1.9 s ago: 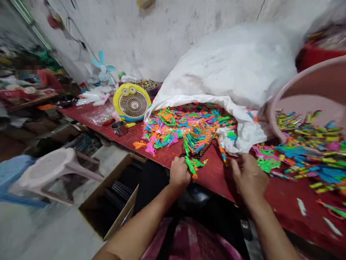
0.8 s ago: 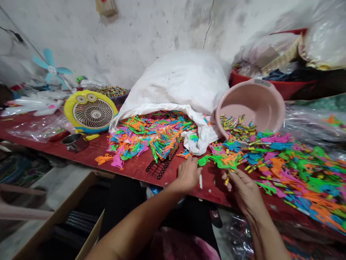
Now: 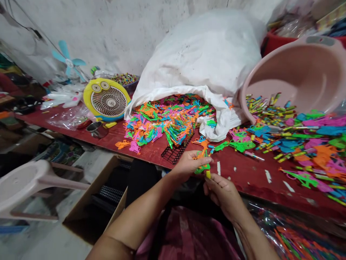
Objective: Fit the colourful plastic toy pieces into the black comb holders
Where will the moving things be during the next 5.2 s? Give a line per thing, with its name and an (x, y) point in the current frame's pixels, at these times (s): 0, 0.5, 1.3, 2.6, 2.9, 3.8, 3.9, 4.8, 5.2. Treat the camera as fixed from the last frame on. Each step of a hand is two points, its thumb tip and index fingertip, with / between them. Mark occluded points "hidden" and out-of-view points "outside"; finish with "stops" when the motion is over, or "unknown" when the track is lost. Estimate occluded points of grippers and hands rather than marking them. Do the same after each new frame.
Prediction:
black comb holder: (177, 148) (177, 148) (178, 147) (195, 144) (198, 140) (198, 139) (199, 139) (204, 140) (208, 143)
green plastic toy piece: (202, 168) (199, 164) (208, 146) (212, 148) (213, 143) (213, 140) (213, 140) (200, 142) hidden
orange plastic toy piece: (204, 157) (195, 161) (206, 140) hidden hidden hidden hidden hidden hidden
left hand: (214, 159)/(209, 162) (207, 166)/(203, 168) (170, 148)/(170, 139) (193, 151)/(195, 147) (193, 126)/(196, 121) (204, 132)/(201, 134) (203, 132)/(202, 133) (198, 139)/(197, 136) (197, 140)/(196, 137)
right hand: (206, 177)/(204, 185) (201, 180)/(201, 184) (209, 151)/(213, 158) (205, 157)/(209, 156) (207, 151)/(208, 150) (208, 148)/(208, 149) (209, 149)/(208, 148) (196, 151)/(193, 152) (224, 134)/(224, 138)

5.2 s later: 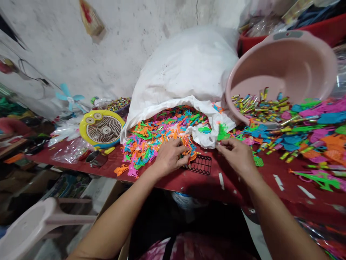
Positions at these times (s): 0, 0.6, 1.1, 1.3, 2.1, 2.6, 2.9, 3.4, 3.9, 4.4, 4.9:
black comb holder: (195, 162) (187, 177) (181, 176) (176, 173) (169, 174) (169, 175) (167, 176) (164, 178) (162, 177) (161, 174) (164, 176)
orange and blue toy pieces: hidden hidden hidden hidden hidden hidden hidden hidden (141, 177) (165, 194) (182, 173)
left hand: (189, 155)/(189, 152) (181, 166)/(174, 152) (177, 162)/(178, 144) (174, 163)/(179, 145) (161, 173)/(159, 169) (162, 169)/(160, 171) (162, 169)/(160, 171) (160, 168)/(159, 172) (152, 174)/(154, 181) (171, 198)/(171, 196) (177, 194)/(174, 183)
right hand: (216, 144)/(218, 147) (224, 153)/(224, 153) (187, 182)/(186, 180) (183, 187)/(180, 181) (183, 164)/(179, 163) (181, 166)/(178, 164) (173, 178)/(170, 174) (169, 180)/(167, 176) (170, 181)/(166, 176) (171, 201)/(164, 193) (183, 184)/(182, 180)

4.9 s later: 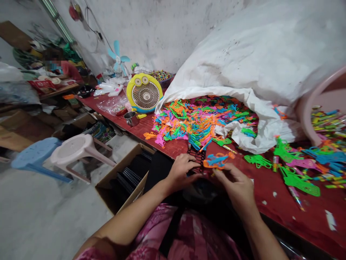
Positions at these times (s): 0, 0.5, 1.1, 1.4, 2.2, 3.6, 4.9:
black comb holder: (197, 156) (194, 153) (193, 153) (193, 152) (191, 152) (189, 151) (194, 152)
orange and blue toy pieces: (216, 161) (220, 153) (219, 153) (223, 145) stops
left hand: (203, 176)/(202, 167) (192, 168)/(194, 158) (195, 148)/(186, 131) (196, 149)/(186, 132) (193, 144)/(194, 145) (196, 144)/(189, 129) (199, 143)/(193, 137)
right hand: (214, 170)/(213, 167) (221, 163)/(221, 158) (219, 164)/(220, 159) (222, 156)/(224, 151) (198, 148)/(199, 147) (197, 145)/(206, 139) (205, 143)/(208, 142)

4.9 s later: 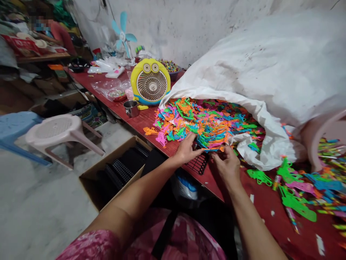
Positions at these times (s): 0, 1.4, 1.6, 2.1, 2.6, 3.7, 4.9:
black comb holder: (199, 160) (197, 157) (196, 157) (196, 157) (196, 157) (195, 158) (195, 154)
orange and blue toy pieces: (233, 157) (233, 157) (233, 157) (233, 157) (233, 157) (241, 161) (211, 152)
left hand: (204, 150)/(199, 142) (198, 148)/(192, 130) (183, 153)/(184, 148) (181, 155)/(185, 150) (181, 158)/(192, 150) (179, 159)/(190, 151) (200, 173)/(204, 165)
right hand: (212, 152)/(214, 151) (219, 157)/(226, 143) (217, 164)/(212, 157) (211, 163)/(204, 156) (212, 163)/(205, 156) (237, 165)/(241, 164) (210, 157)/(211, 158)

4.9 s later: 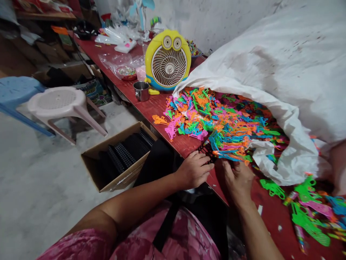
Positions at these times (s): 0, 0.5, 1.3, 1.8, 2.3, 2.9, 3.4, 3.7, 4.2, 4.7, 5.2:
black comb holder: (208, 153) (207, 152) (208, 152) (219, 154) (218, 156) (220, 159) (218, 156) (218, 155) (211, 152) (230, 172) (248, 178)
orange and blue toy pieces: (230, 155) (227, 153) (226, 156) (224, 152) (223, 148) hidden hidden hidden hidden hidden hidden
left hand: (210, 174)/(215, 167) (210, 174)/(215, 167) (210, 172)/(214, 167) (230, 155)/(225, 154) (228, 150)/(221, 153) (237, 153)/(230, 150) (238, 148)/(234, 147) (238, 146)/(232, 145) (205, 151)/(204, 143) (232, 198)/(234, 184) (227, 164)/(226, 158)
right hand: (225, 160)/(224, 161) (222, 159)/(222, 161) (222, 159)/(221, 164) (220, 156)/(218, 159) (217, 155)/(215, 156) (216, 156)/(218, 157) (216, 152)/(213, 154) (215, 152)/(215, 152) (229, 168)/(223, 167) (248, 171)/(244, 165) (301, 219)/(299, 225)

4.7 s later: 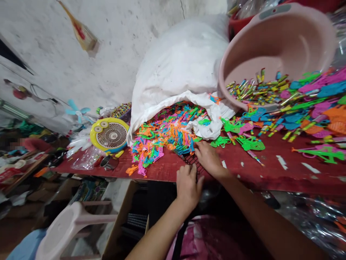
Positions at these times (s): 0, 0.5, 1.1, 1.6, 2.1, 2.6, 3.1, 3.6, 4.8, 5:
black comb holder: (191, 160) (195, 155) (195, 155) (195, 154) (201, 160) (201, 161) (200, 159) (203, 159) (213, 153) (214, 152)
green plastic toy gun pieces: (250, 144) (250, 144) (251, 146) (223, 147) (221, 146) (218, 149) (213, 148) (213, 147) (209, 157) hidden
left hand: (202, 176)/(197, 165) (175, 160)/(172, 157) (204, 175)/(203, 169) (182, 150)/(170, 132) (195, 158)/(182, 153) (197, 160)/(183, 153) (197, 160)/(184, 154) (198, 160)/(184, 150) (207, 152)/(208, 150) (206, 153)/(208, 148)
right hand: (196, 148)/(195, 146) (236, 148)/(243, 151) (274, 157)/(267, 156) (219, 159)/(230, 161) (220, 158)/(228, 163) (213, 162)/(218, 164) (210, 161)/(217, 168) (209, 160)/(220, 167) (209, 161)/(209, 161) (211, 164)/(207, 159)

